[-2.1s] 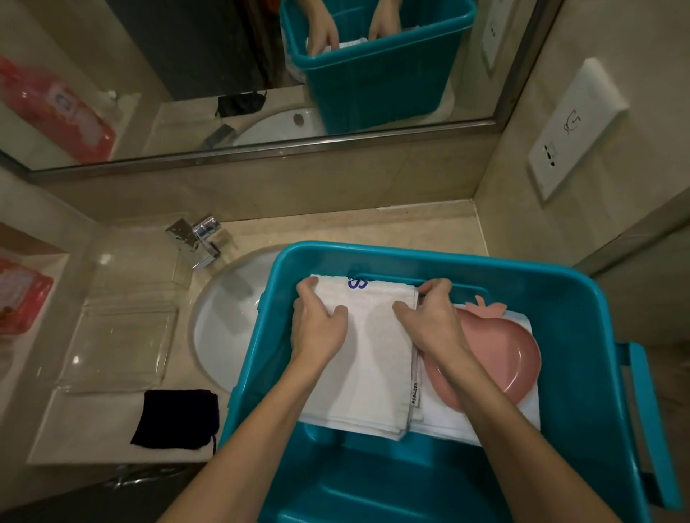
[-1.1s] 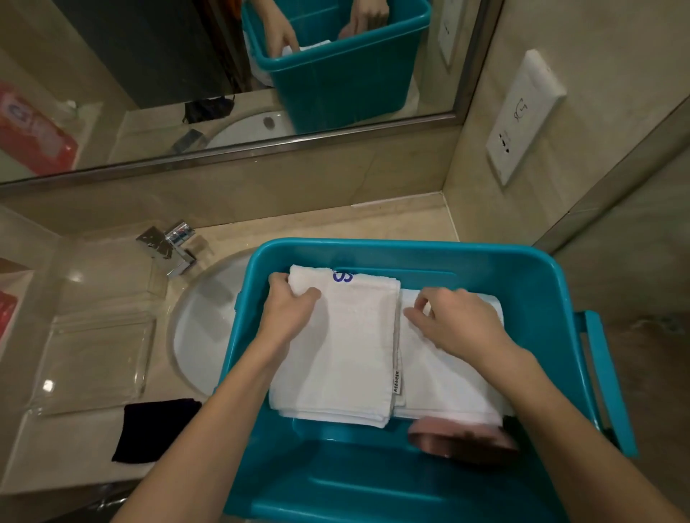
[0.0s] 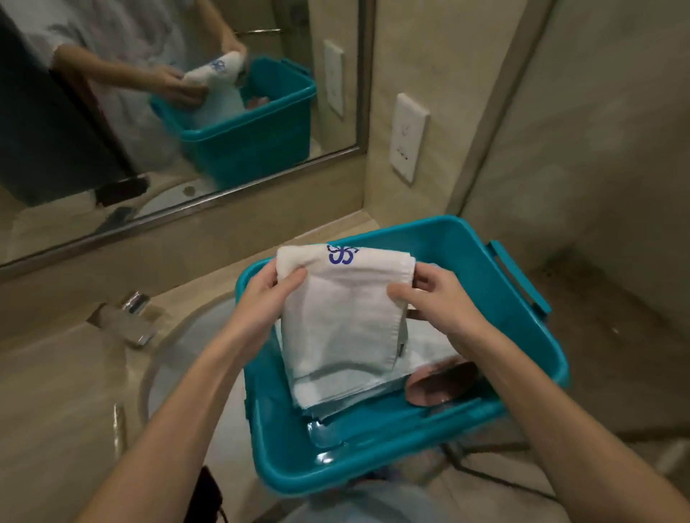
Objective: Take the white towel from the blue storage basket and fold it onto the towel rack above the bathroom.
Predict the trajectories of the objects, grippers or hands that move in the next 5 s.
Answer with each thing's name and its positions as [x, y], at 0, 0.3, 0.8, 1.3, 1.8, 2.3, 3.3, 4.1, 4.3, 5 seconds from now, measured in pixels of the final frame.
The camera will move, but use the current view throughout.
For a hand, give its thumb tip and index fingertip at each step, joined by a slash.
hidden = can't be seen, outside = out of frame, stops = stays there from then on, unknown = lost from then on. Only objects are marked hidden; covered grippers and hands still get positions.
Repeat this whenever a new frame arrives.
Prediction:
small white towel with blue logo: [343, 319] [378, 336] outside hidden hidden hidden hidden hidden hidden hidden
left hand: [303, 271]/[310, 260] [326, 274]/[330, 249] outside unknown
right hand: [392, 291]/[384, 276] [460, 341]/[462, 313] unknown

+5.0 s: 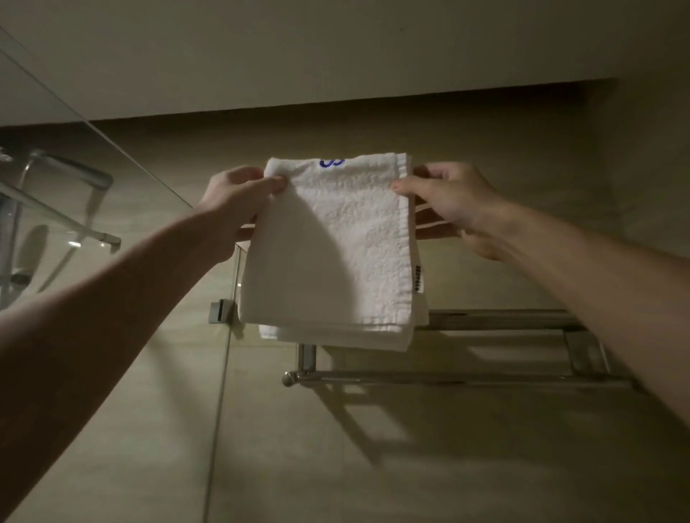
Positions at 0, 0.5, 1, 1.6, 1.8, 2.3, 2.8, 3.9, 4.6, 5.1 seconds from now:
small white towel with blue logo: [332, 248] [318, 207] [331, 219] [341, 252] [341, 260] [337, 280] [336, 289] hidden hidden hidden
left hand: [287, 177]/[285, 176] [274, 159]/[269, 155] [286, 176]/[282, 173] [307, 226]/[302, 231] [306, 240]/[304, 248] [312, 268]/[309, 279] [314, 273]/[316, 295] unknown
right hand: [394, 183]/[392, 188] [353, 162]/[353, 165] [361, 185]/[364, 184] [374, 225]/[377, 228] [372, 235]/[378, 238] [365, 266]/[371, 262] [333, 271]/[351, 289] unknown

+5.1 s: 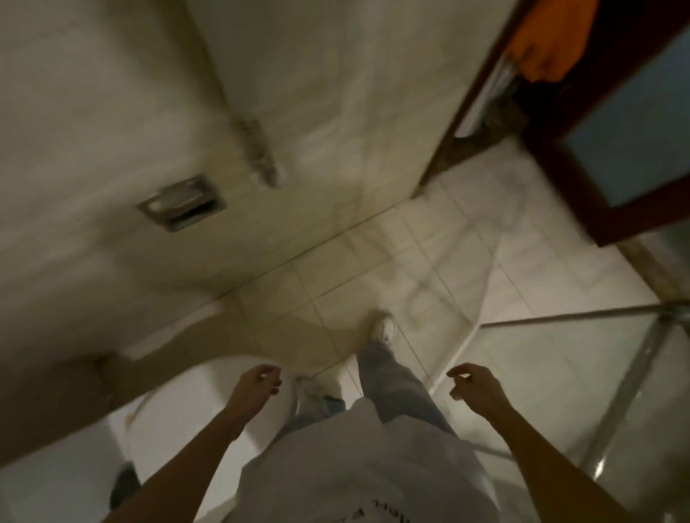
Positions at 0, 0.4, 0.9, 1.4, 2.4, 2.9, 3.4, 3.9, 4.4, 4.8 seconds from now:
left hand: [278, 372]/[281, 375] [345, 281]/[342, 286] [423, 182]/[420, 188] [567, 84]/[566, 90] outside outside outside outside outside outside
right hand: [460, 387]/[450, 382] [489, 378]/[481, 372] [592, 239]/[584, 233] [605, 232]/[599, 231] outside outside outside outside outside outside

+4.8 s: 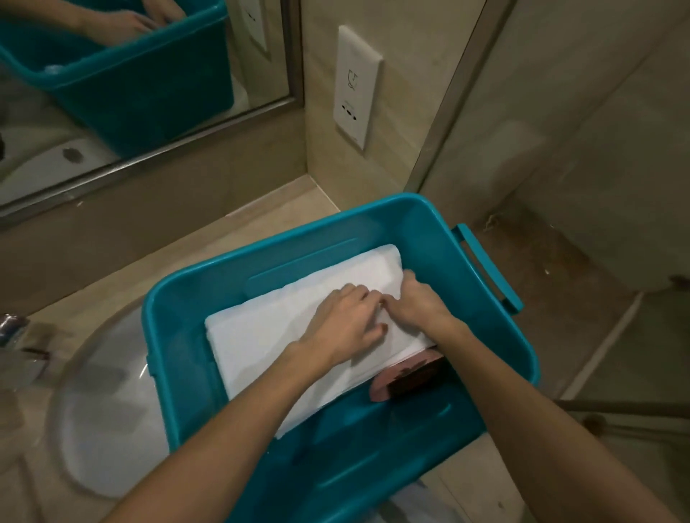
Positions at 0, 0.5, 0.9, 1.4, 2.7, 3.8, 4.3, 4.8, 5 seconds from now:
large white folded towel: [307, 329] [321, 326] [328, 328] [319, 326] [345, 325] [346, 281] [329, 242] outside hidden
left hand: [386, 322]/[381, 301] [399, 336]/[382, 345] [398, 341]/[389, 337] [394, 338]/[389, 329] [268, 343]/[255, 344] [220, 274]/[220, 276] [121, 248]/[128, 199] [136, 270]/[173, 219] [302, 398]/[400, 291]
right hand: [383, 294]/[404, 278] [390, 282]/[397, 277] [411, 268]/[411, 268] [398, 295]/[403, 298] [407, 268]/[428, 272] [435, 226]/[432, 233] [463, 210]/[459, 176] outside unknown

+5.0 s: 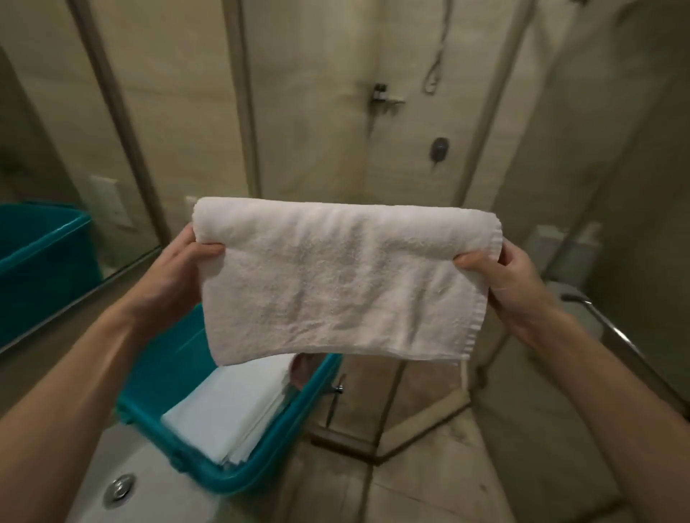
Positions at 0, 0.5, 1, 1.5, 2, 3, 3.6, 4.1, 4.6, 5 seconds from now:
large white folded towel: [345, 280] outside outside outside outside outside outside outside outside outside
left hand: [221, 251]/[235, 225] [626, 316]/[579, 278] outside outside outside outside outside outside outside outside
right hand: [454, 262]/[455, 241] outside unknown

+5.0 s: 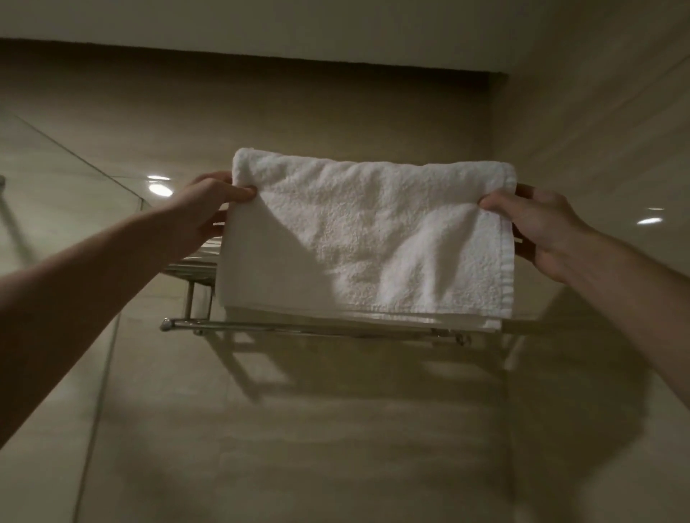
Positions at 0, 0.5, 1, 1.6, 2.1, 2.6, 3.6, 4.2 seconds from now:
large white folded towel: [369, 240] [372, 240] [373, 254] [382, 258] [357, 261] [352, 262] hidden hidden
left hand: [253, 196]/[262, 188] [295, 203]/[282, 205] [302, 218]/[284, 218] [351, 260]/[341, 248] [330, 264]/[331, 243] [327, 278]/[325, 244] outside unknown
right hand: [476, 203]/[477, 193] [443, 220]/[445, 225] [440, 247]/[444, 256] [411, 229]/[408, 230] [406, 270]/[398, 244] [412, 271]/[400, 250] outside unknown

